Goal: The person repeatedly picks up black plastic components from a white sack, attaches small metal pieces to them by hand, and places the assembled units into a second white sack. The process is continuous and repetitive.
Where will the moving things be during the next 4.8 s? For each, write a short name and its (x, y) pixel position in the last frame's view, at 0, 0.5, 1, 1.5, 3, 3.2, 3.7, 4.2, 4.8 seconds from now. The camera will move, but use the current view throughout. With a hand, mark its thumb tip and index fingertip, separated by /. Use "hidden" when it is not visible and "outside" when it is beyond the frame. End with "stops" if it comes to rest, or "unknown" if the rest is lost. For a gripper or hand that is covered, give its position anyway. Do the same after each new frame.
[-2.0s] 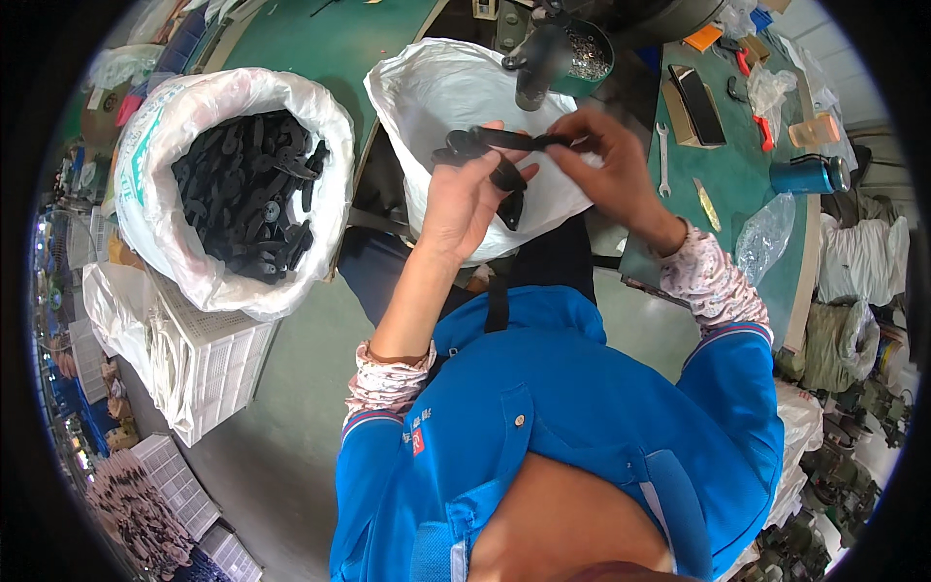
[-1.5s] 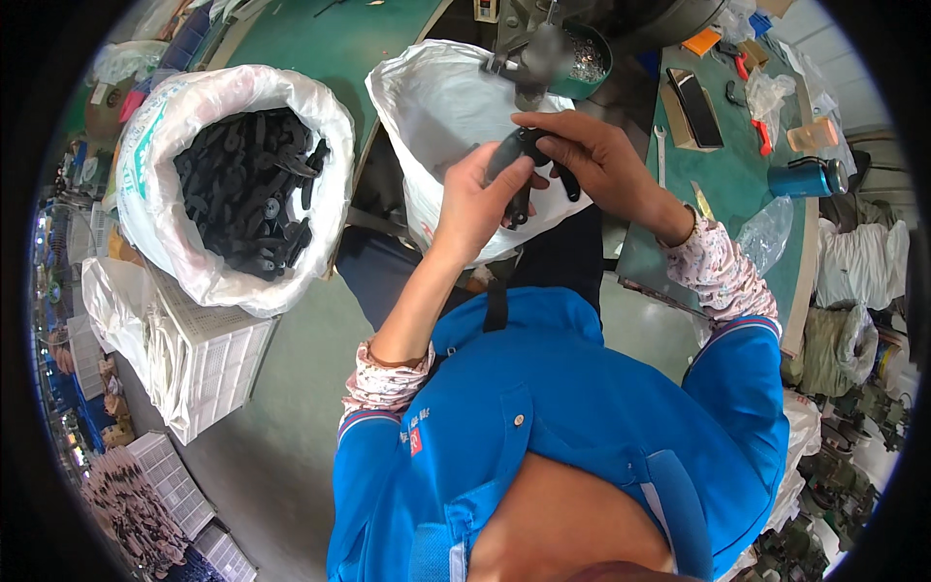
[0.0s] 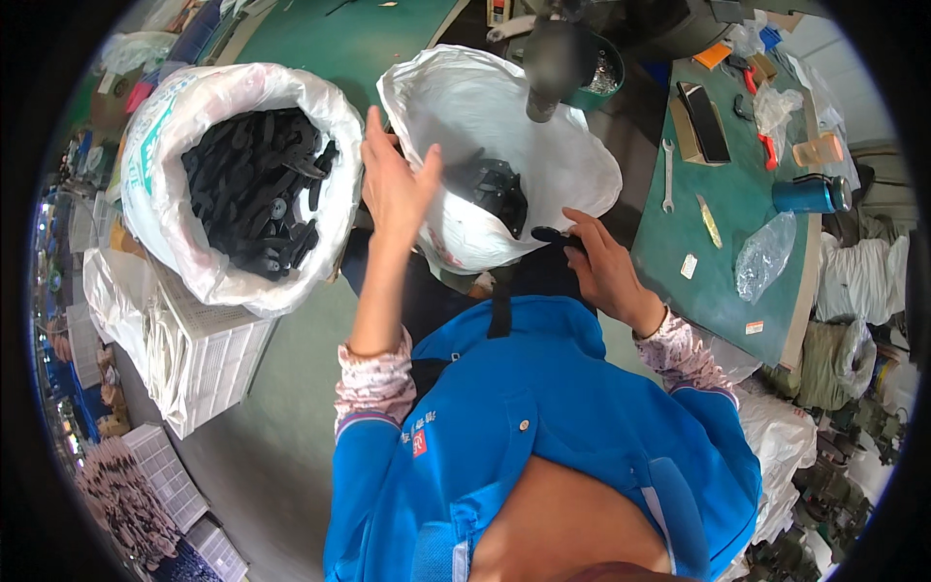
black plastic arm with round end: (559, 237) (555, 226) (562, 216) (561, 244) (544, 255) (543, 234) (529, 245) (502, 215) (321, 141)
bunch of black plastic parts: hidden hidden hidden hidden hidden hidden (230, 191) (278, 187) (284, 190)
left hand: (429, 148)/(374, 110) (434, 168)/(383, 156) (323, 179)/(279, 163) (324, 156)/(314, 111) (320, 169)/(325, 135) (287, 162)/(269, 130) (203, 190)/(202, 177) (253, 191)/(240, 162) (270, 195)/(255, 164)
right hand: (573, 249)/(569, 226) (560, 234)/(558, 223) (563, 229)/(558, 211) (562, 257)/(561, 242) (543, 268)/(543, 249) (549, 254)/(544, 231) (551, 247)/(532, 237) (516, 211)/(506, 207) (318, 134)/(311, 136)

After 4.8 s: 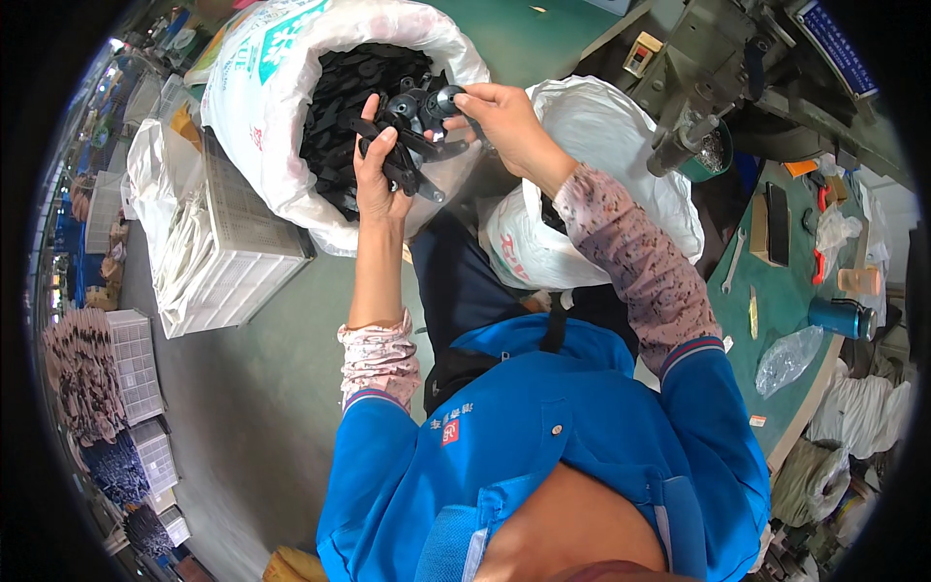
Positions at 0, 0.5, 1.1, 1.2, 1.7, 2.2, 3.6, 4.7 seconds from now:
black plastic arm with round end: (457, 105) (427, 104) (624, 154) (687, 150) (709, 109) (706, 121) hidden hidden
bunch of black plastic parts: (403, 134) (392, 139) (413, 147) (459, 145) (597, 169) (592, 179) (584, 186) (588, 220)
black plastic hinged arm: hidden hidden hidden hidden hidden (678, 182) (713, 181) (698, 107)
left hand: (390, 131)/(380, 96) (374, 133)/(371, 104) (394, 140)/(386, 105) (440, 139)/(433, 99) (601, 163)/(590, 108) (595, 176)/(588, 121) (577, 171)/(581, 123) (582, 213)/(618, 165)
right hand: (457, 97)/(446, 96) (426, 95)/(422, 86) (636, 161)/(630, 139) (696, 160)/(693, 136) (721, 119)/(712, 103) (690, 172)/(684, 155) (720, 183)/(715, 157) (658, 220)/(629, 222)

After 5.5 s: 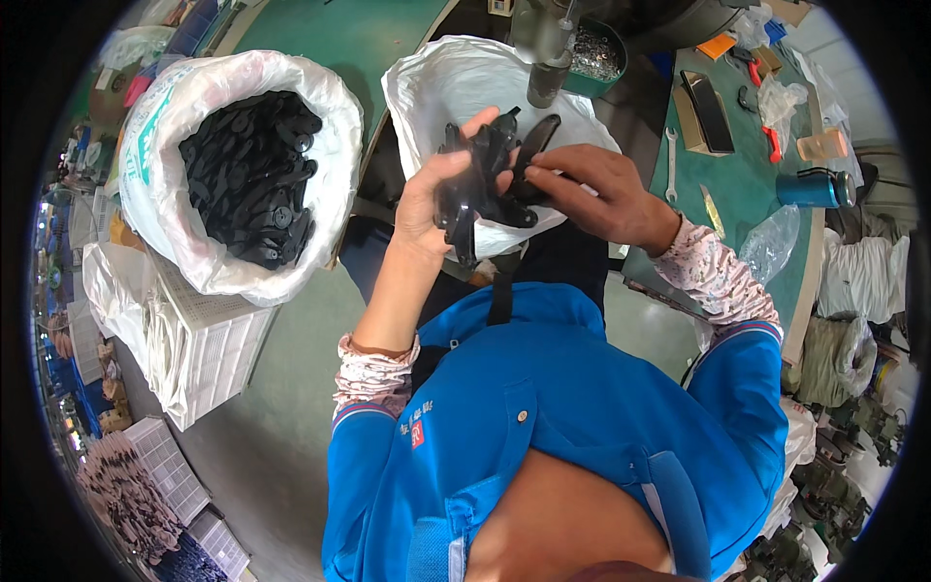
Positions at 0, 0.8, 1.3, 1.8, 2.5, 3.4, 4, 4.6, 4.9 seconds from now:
bunch of black plastic parts: (473, 178) (476, 160) (477, 154) (474, 158) (477, 188) (479, 166) (478, 165) (488, 162) (487, 162)
black plastic hinged arm: (529, 163) (580, 16) (569, 34) (561, 32) hidden hidden hidden hidden hidden
black plastic hinged arm: hidden hidden hidden (534, 168) (536, 174) (571, 23) (567, 32) hidden hidden
black plastic hinged arm: hidden hidden hidden hidden hidden hidden (524, 154) (535, 160) (566, 96)
left hand: (455, 148)/(492, 114) (480, 156)/(459, 101) (483, 147)/(459, 96) (494, 155)/(476, 101) (474, 171)/(516, 125) (458, 120)/(477, 114) (460, 120)/(480, 122) (493, 133)/(487, 114) (483, 129)/(480, 112)
right hand: (556, 197)/(531, 172) outside (576, 1)/(561, 6) (532, 169)/(536, 162) (562, 175)/(529, 151) (588, 32)/(571, 35) (521, 184)/(511, 161) (541, 142)/(518, 158) (589, 100)/(569, 83)

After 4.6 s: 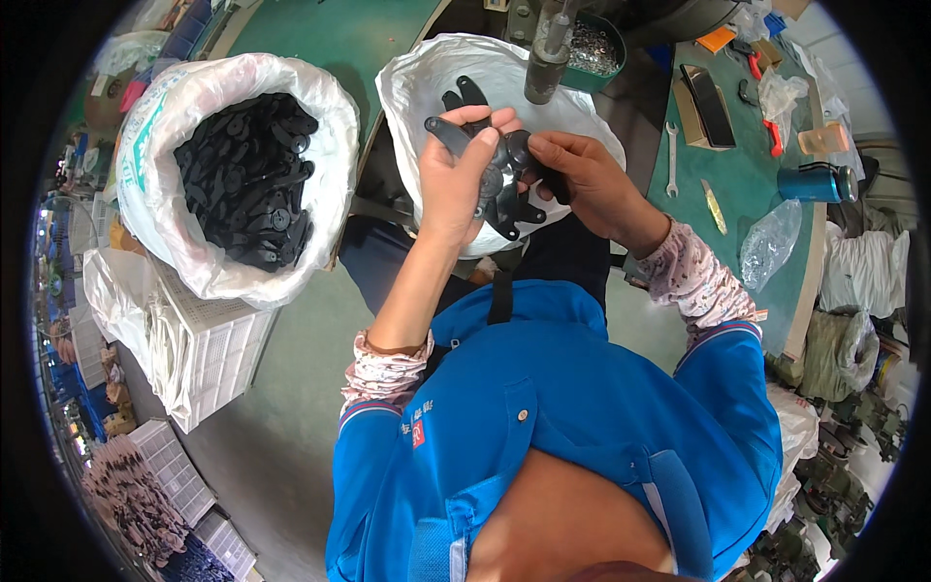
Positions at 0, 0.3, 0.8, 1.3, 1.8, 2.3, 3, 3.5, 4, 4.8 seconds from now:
bunch of black plastic parts: (486, 160) (485, 160) (479, 155) (479, 154) (483, 140) (489, 145) (504, 185) (504, 190) (501, 195) (487, 211)
black plastic hinged arm: (534, 157) (564, 92) (554, 22) (551, 19) hidden hidden hidden hidden hidden hidden
black plastic hinged arm: hidden hidden hidden (549, 130) (544, 131) (572, 4) (570, 24) (570, 24) hidden hidden
black plastic hinged arm: hidden hidden hidden hidden hidden hidden (556, 166) (538, 154) (533, 167) (582, 26)
left hand: (490, 131)/(484, 112) (480, 127)/(477, 109) (460, 115)/(463, 107) (432, 110)/(475, 98) (451, 115)/(484, 96) (505, 137)/(454, 85) (527, 172)/(519, 169) (545, 207)/(526, 143) (554, 196)/(511, 110) (495, 165)/(496, 108)
right hand: (539, 139)/(516, 156) (587, 96)/(567, 79) (575, 7)/(560, 7) (554, 127)/(541, 129) (557, 130)/(547, 127) outside (550, 183)/(537, 147) (565, 158)/(540, 138) (552, 169)/(528, 148) outside

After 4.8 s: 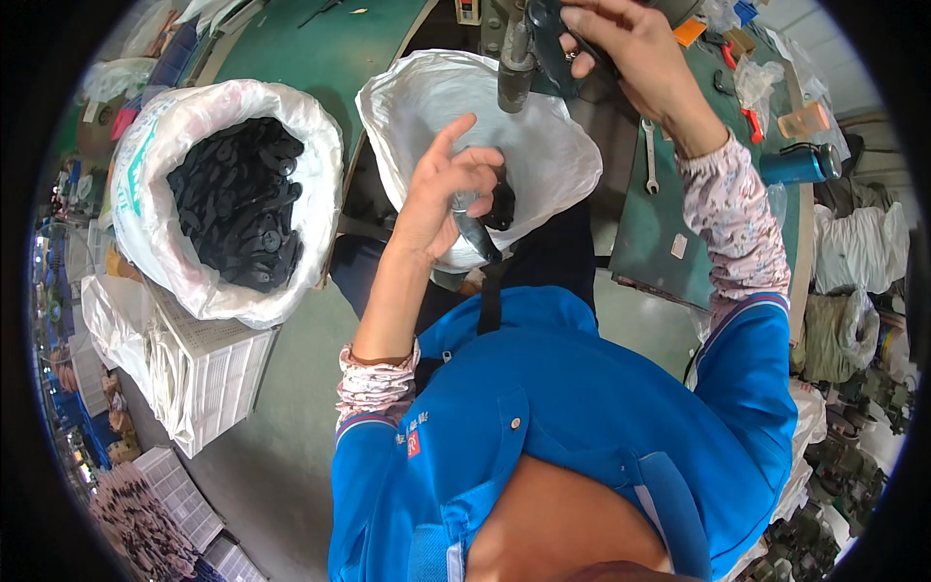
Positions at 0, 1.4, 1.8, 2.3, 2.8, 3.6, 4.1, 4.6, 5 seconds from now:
black plastic hinged arm: hidden (509, 148) (547, 42) (543, 34) (547, 8) hidden hidden hidden hidden
left hand: (475, 176)/(473, 120) (489, 160)/(499, 137) (499, 169)/(512, 153) (437, 175)/(445, 157) (259, 264)/(254, 209) (251, 247)/(252, 190) (251, 245)/(247, 186) (259, 251)/(258, 184) (251, 238)/(246, 186)
right hand: outside (535, 153)/(522, 128) (577, 38)/(559, 16) (572, 31)/(554, 20) (597, 36)/(571, 26) (489, 233)/(473, 202) (495, 247)/(479, 229) (502, 250)/(485, 237) (498, 254)/(483, 243)

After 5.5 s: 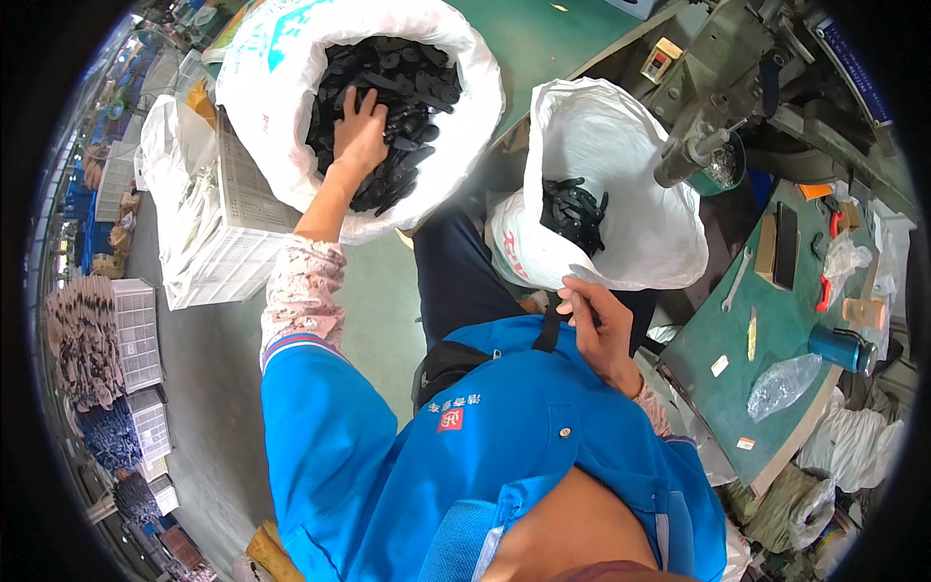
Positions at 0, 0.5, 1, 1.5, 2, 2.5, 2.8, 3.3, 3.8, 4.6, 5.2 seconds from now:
large bunch of black plastic parts: hidden hidden hidden hidden (363, 110) (390, 126) (457, 143) (550, 158) (567, 172) (615, 201) (606, 175)
black plastic hinged arm: hidden hidden hidden hidden hidden hidden hidden hidden (669, 200) (673, 156) (723, 121)
left hand: (375, 140)/(379, 110) (387, 130)/(411, 73) (388, 141)/(403, 103) (381, 122)/(400, 90) (371, 79)/(368, 72) (382, 111)/(399, 96) (452, 136)/(474, 118) (567, 180)/(570, 154) (577, 172)/(594, 162) (634, 217)/(641, 188) (602, 164)/(630, 158)
right hand: (572, 299)/(566, 282) (573, 299)/(566, 282) (574, 304)/(566, 286) (581, 309)/(575, 291) (576, 305)/(568, 288) (567, 298)/(560, 282) (573, 262)/(566, 243) (572, 207)/(593, 167) (675, 206)/(670, 190) (682, 170)/(690, 139) (754, 104)/(736, 107)

